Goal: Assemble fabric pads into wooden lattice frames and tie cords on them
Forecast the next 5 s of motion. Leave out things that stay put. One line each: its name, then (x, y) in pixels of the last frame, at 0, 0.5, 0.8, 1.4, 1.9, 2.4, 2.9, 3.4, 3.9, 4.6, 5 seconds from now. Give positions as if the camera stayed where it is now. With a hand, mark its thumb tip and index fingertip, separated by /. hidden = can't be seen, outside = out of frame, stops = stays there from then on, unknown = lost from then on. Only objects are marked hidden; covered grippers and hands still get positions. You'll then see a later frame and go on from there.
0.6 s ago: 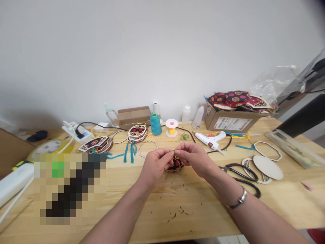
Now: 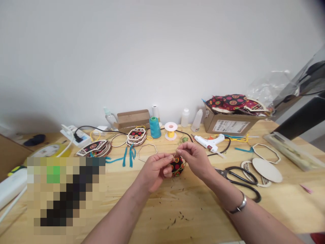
black and red patterned fabric pouch with thin cord: (176, 166) (177, 165) (177, 166) (176, 166) (174, 165) (175, 167) (176, 167) (174, 166) (171, 161) (175, 167) (175, 167)
left hand: (176, 157)/(176, 159) (176, 159)/(177, 161) (180, 160)/(179, 163) (175, 160)/(177, 166) (167, 152)/(170, 147) (177, 158)/(178, 155) (176, 158)/(178, 158) (170, 152)/(171, 154) (167, 150)/(166, 155) (175, 156)/(177, 157) (178, 156)/(178, 159)
right hand: (177, 150)/(179, 153) (175, 151)/(178, 153) (178, 148)/(180, 151) (182, 145)/(185, 150) (176, 151)/(179, 156) (176, 153)/(176, 157) (174, 154)/(176, 157) (177, 153)/(178, 159) (166, 181)/(168, 181) (172, 153)/(174, 156) (174, 151)/(176, 155)

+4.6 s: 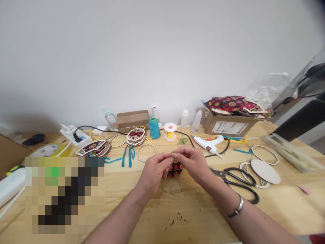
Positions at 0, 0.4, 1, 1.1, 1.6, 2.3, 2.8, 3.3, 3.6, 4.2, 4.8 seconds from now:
left hand: (174, 156)/(177, 158) (177, 156)/(177, 160) (174, 156)/(175, 159) (174, 156)/(175, 160) (173, 154)/(174, 158) (180, 166)/(180, 171) (175, 158)/(176, 155) (175, 158)/(176, 161) (176, 158)/(175, 161) (170, 153)/(170, 156) (169, 153)/(169, 157)
right hand: (172, 154)/(173, 156) (173, 152)/(176, 156) (172, 156)/(173, 156) (173, 155)/(174, 156) (175, 153)/(176, 157) (178, 148)/(179, 154) (173, 153)/(177, 159) (173, 154)/(176, 159) (172, 155)/(175, 159) (174, 154)/(176, 162) (172, 169)/(170, 171)

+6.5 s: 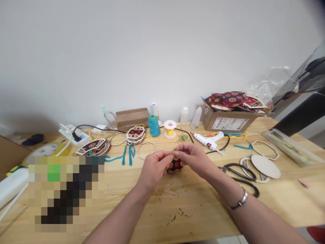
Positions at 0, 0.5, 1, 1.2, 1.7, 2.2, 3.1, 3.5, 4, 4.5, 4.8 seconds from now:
left hand: (176, 154)/(177, 156) (174, 153)/(174, 156) (181, 163)/(182, 165) (180, 162)/(180, 165) (176, 154)/(177, 153) (178, 157)/(177, 159) (172, 151)/(171, 153) (171, 151)/(170, 153) (170, 151)/(167, 156) (175, 154)/(175, 155) (177, 154)/(177, 156)
right hand: (173, 152)/(176, 155) (178, 147)/(180, 153) (177, 146)/(181, 152) (176, 147)/(181, 154) (174, 151)/(178, 157) (174, 153)/(178, 158) (176, 149)/(179, 157) (172, 157)/(174, 162) (167, 173)/(171, 175) (171, 155)/(173, 152) (170, 154)/(174, 153)

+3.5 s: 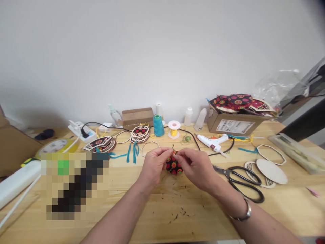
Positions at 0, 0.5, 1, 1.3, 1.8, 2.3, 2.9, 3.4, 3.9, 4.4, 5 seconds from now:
left hand: (175, 150)/(174, 152) (174, 150)/(171, 155) (179, 154)/(178, 155) (181, 154)/(181, 156) (181, 154)/(181, 158) (180, 153)/(179, 157) (180, 154)/(180, 158) (181, 154)/(180, 159) (181, 153)/(181, 155) (179, 153)/(179, 155) (177, 152)/(179, 155)
right hand: (176, 156)/(177, 161) (171, 172)/(174, 174) (175, 154)/(177, 152) (175, 154)/(178, 153) (178, 148)/(181, 155) (178, 145)/(179, 154) (178, 149)/(181, 155) (179, 150)/(182, 155) (179, 150)/(180, 153) (177, 151)/(179, 154) (178, 150)/(181, 155)

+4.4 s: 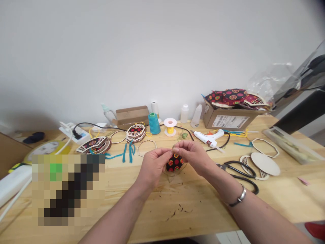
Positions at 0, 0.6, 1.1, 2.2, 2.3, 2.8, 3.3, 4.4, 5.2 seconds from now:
left hand: (175, 151)/(175, 153) (173, 149)/(175, 153) (171, 149)/(171, 152) (179, 157)/(179, 160) (180, 158)/(180, 161) (176, 152)/(176, 147) (172, 150)/(173, 155) (177, 153)/(179, 153) (177, 154)/(178, 156)
right hand: (172, 149)/(175, 151) (174, 148)/(177, 153) (180, 141)/(182, 147) (180, 140)/(182, 145) (180, 140)/(182, 146) (175, 145)/(180, 151) (175, 146)/(180, 150) (172, 148)/(178, 153) (173, 149)/(177, 155)

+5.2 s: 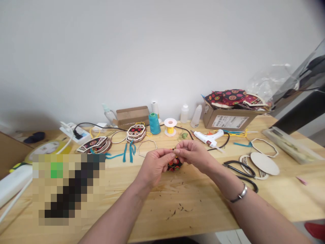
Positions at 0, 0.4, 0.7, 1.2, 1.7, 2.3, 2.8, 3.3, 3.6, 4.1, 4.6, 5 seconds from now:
black and red patterned fabric pouch with thin cord: (174, 163) (173, 160) (171, 161) (171, 157) (173, 163) stops
left hand: (177, 153)/(178, 156) (172, 148)/(171, 150) (170, 146)/(169, 149) (169, 146)/(168, 151) (174, 150)/(174, 151) (178, 151)/(178, 153) (177, 152)/(177, 154) (176, 152)/(176, 153) (175, 151)/(176, 156) (172, 151)/(172, 155) (180, 159)/(179, 163) (177, 153)/(176, 146)
right hand: (173, 149)/(177, 155) (175, 147)/(178, 155) (172, 153)/(174, 159) (169, 169)/(171, 169) (172, 149)/(174, 150) (174, 147)/(177, 151) (174, 147)/(177, 152) (172, 150)/(177, 152) (174, 150)/(178, 154) (180, 144)/(181, 148) (176, 144)/(180, 150) (174, 147)/(179, 152)

